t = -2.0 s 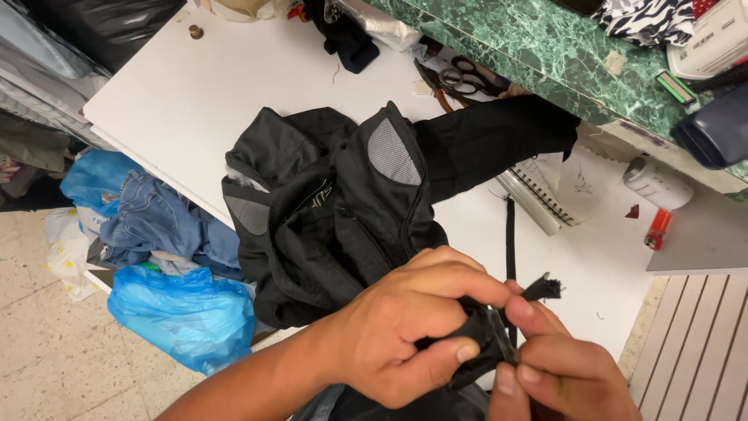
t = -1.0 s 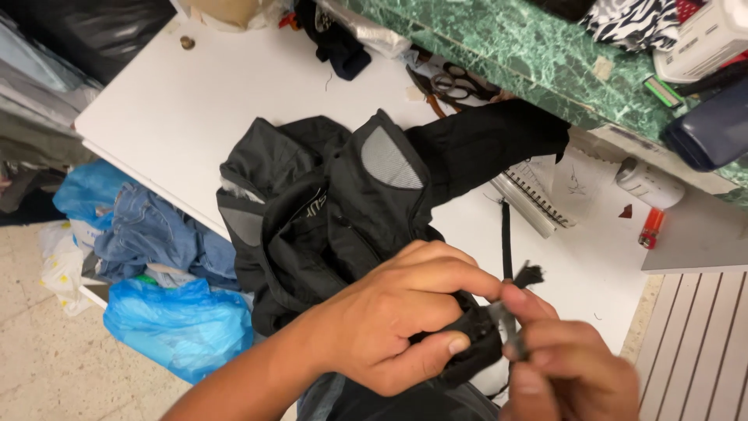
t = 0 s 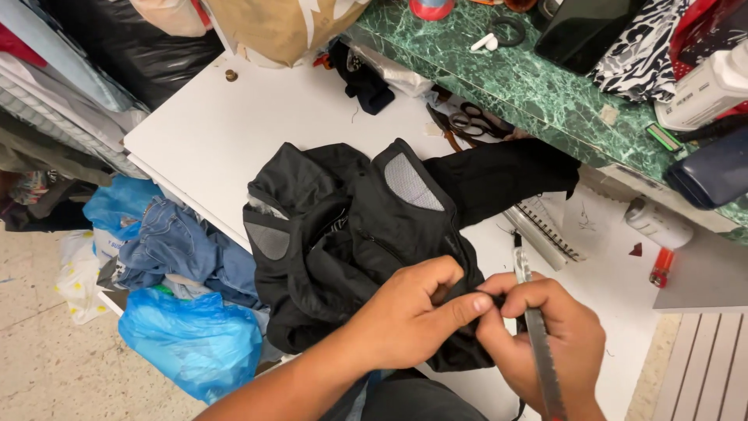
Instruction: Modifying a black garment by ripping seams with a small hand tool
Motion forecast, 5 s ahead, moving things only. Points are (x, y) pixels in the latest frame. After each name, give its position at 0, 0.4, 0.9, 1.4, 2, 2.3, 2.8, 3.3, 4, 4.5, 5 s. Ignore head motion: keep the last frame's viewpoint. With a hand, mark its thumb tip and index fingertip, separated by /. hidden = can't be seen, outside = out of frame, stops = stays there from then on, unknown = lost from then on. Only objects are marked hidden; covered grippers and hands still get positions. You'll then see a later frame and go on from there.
thin metal blade tool with red end: (539, 339) (525, 338) (601, 332) (555, 324) (512, 350) (527, 349) (513, 344) (523, 338) (517, 341) (515, 342) (616, 345)
left hand: (484, 299)/(447, 304) (468, 287)/(457, 293) (508, 313)/(489, 316) (487, 274)/(477, 290) (485, 282)/(480, 297) (495, 291)/(481, 305) (486, 323)/(470, 323) (486, 318)/(469, 325) (492, 348)/(465, 339) (489, 344)/(467, 338) (472, 328)/(466, 324)
right hand: (485, 304)/(509, 319) (476, 305)/(505, 301) (535, 304)/(562, 273) (505, 286)/(503, 275) (505, 325)/(490, 308) (515, 328)/(551, 322) (502, 345)/(526, 347) (522, 350)/(534, 361) (525, 363)/(544, 361) (522, 360)/(536, 358) (586, 336)/(576, 328)

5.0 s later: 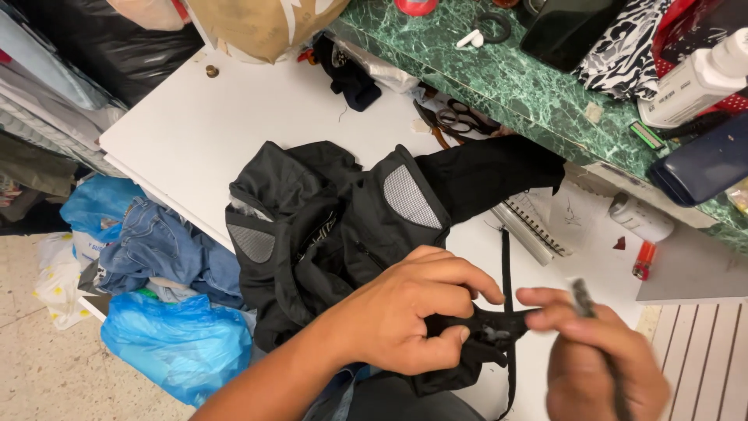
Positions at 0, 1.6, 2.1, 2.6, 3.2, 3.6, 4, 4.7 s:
black jacket with gray mesh panels: (360, 246) (278, 194) (363, 239) (314, 193) (308, 183) (273, 184) (262, 182) (222, 168)
thin metal blade tool with red end: (602, 349) hidden (537, 345) (401, 294) (403, 277) (399, 284) (367, 303) (340, 303)
left hand: (460, 334)/(454, 330) (328, 287)/(327, 260) (301, 258)/(287, 257) (348, 284)/(336, 291) (347, 260)/(325, 272) (284, 278)/(278, 287) (253, 298)/(254, 311) (266, 273)/(256, 274)

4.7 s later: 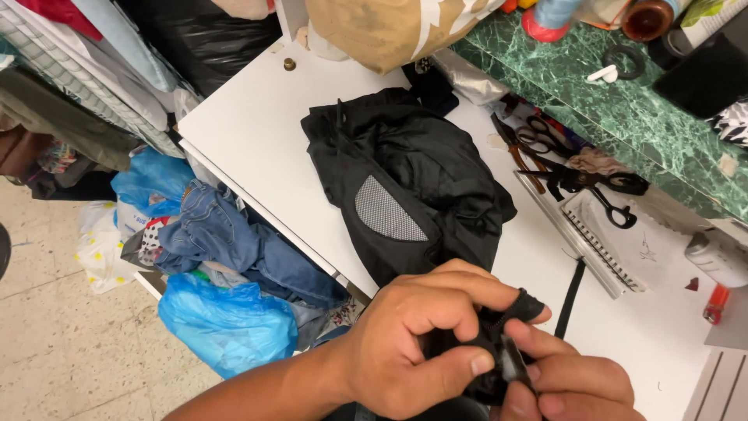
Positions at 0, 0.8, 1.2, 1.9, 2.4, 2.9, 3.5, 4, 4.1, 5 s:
thin metal blade tool with red end: (520, 370) (515, 348) (540, 377) (561, 370) (551, 365) (596, 343) (584, 362) (518, 337) (511, 336) (521, 353)
left hand: (484, 348)/(460, 341) (500, 355)/(468, 345) (513, 379)/(471, 372) (481, 353)/(455, 363) (493, 363)/(447, 350) (475, 342)/(450, 355) (500, 320)/(486, 334) (500, 332)/(478, 340) (503, 336)/(477, 342) (498, 360)/(474, 363)
right hand: (515, 376)/(550, 404) (524, 368)/(544, 374) (560, 403)/(565, 397) (500, 341)/(542, 383) (494, 350)/(539, 373) (519, 324)/(556, 332) (557, 399)/(546, 383) (513, 360)/(544, 365) (510, 361)/(536, 362) (533, 380)/(552, 384)

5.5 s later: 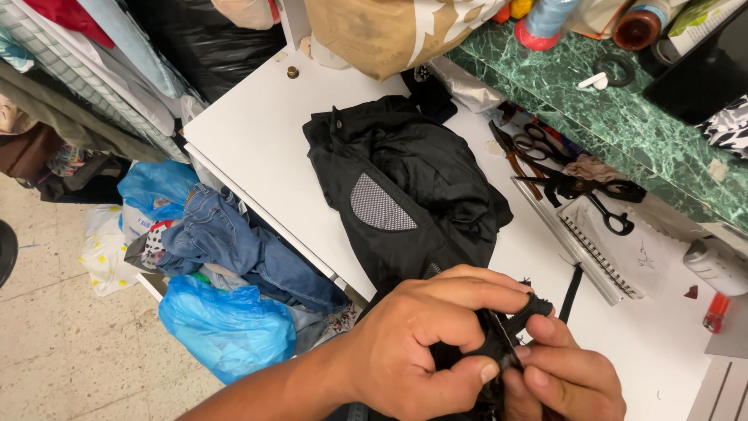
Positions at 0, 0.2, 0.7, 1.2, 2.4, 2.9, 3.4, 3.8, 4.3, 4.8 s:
black jacket with gray mesh panels: (416, 228) (416, 229) (421, 232) (421, 232) (422, 238) stops
thin metal blade tool with red end: (508, 349) (511, 355) (517, 361) (529, 381) (624, 356) (546, 364) (661, 364) (549, 354) (525, 364) (587, 356)
left hand: (489, 362)/(465, 363) (488, 365)/(464, 367) (495, 375)/(468, 377) (494, 386)/(472, 383) (488, 392)/(460, 393) (489, 368)/(466, 368) (452, 350)/(426, 361) (469, 351)/(457, 355) (452, 348)/(429, 348) (464, 358)/(440, 361)
right hand: (517, 372)/(535, 374) (522, 380)/(535, 380) (522, 382)/(544, 380) (532, 399)/(562, 409) (652, 412)/(640, 382) (488, 366)/(507, 355) (592, 334)/(610, 333) (490, 342)/(520, 351) (472, 354)/(503, 366) (524, 332)/(550, 346)

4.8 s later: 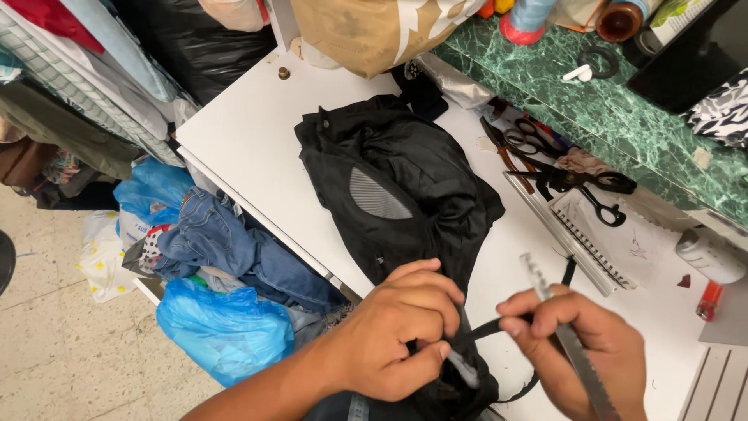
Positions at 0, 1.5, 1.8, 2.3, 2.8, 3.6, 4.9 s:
black jacket with gray mesh panels: (409, 232) (414, 221) (415, 220) (412, 221) (410, 225) (414, 236) (419, 219)
thin metal blade tool with red end: (570, 344) (493, 352) (495, 362) (493, 367) (623, 366) (566, 353) (579, 346)
left hand: (446, 349)/(423, 353) (474, 347)/(446, 350) (473, 350)/(440, 350) (470, 358)/(441, 360) (457, 349)/(433, 354) (455, 342)/(434, 350) (511, 384)/(461, 378)
right hand: (509, 323)/(534, 335) (500, 376)/(516, 377) (502, 405)/(523, 394) (498, 400)/(517, 392) (564, 354)/(569, 308) (504, 334)/(541, 351) (526, 322)/(531, 320)

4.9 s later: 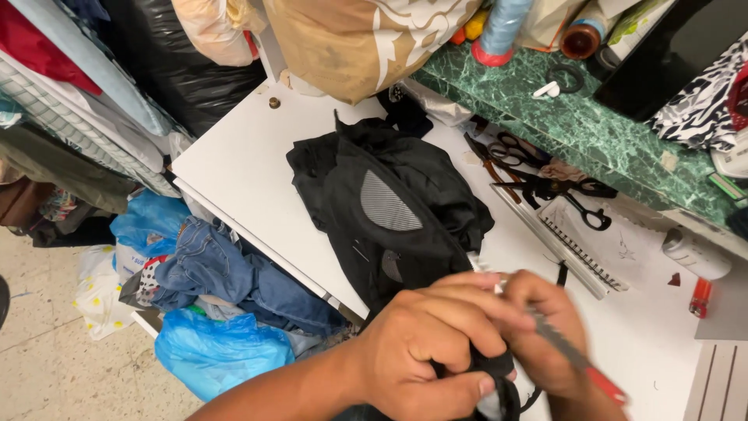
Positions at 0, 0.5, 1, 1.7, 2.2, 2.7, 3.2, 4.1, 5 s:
black jacket with gray mesh panels: (401, 232) (392, 235) (388, 234) (395, 240) (394, 241) (396, 239) (405, 251) (409, 256) (399, 255)
thin metal blade tool with red end: (561, 344) (515, 380) (516, 391) (483, 376) (471, 384) (513, 356) (497, 360) (492, 353) (491, 350)
left hand: (492, 381)/(448, 380) (472, 337)/(452, 349) (462, 359)/(432, 361) (456, 375)/(431, 377) (451, 366)/(429, 373) (448, 340)/(436, 347) (459, 354)/(429, 368) (400, 352)/(413, 331) (389, 343)/(392, 326)
right hand: (509, 324)/(516, 322) outside/(510, 414) (501, 409)/outside (487, 408)/(509, 394) (479, 411)/(486, 400) (468, 369)/(488, 364) (448, 337)/(467, 355) (467, 350)/(469, 334) (447, 347)/(457, 329)

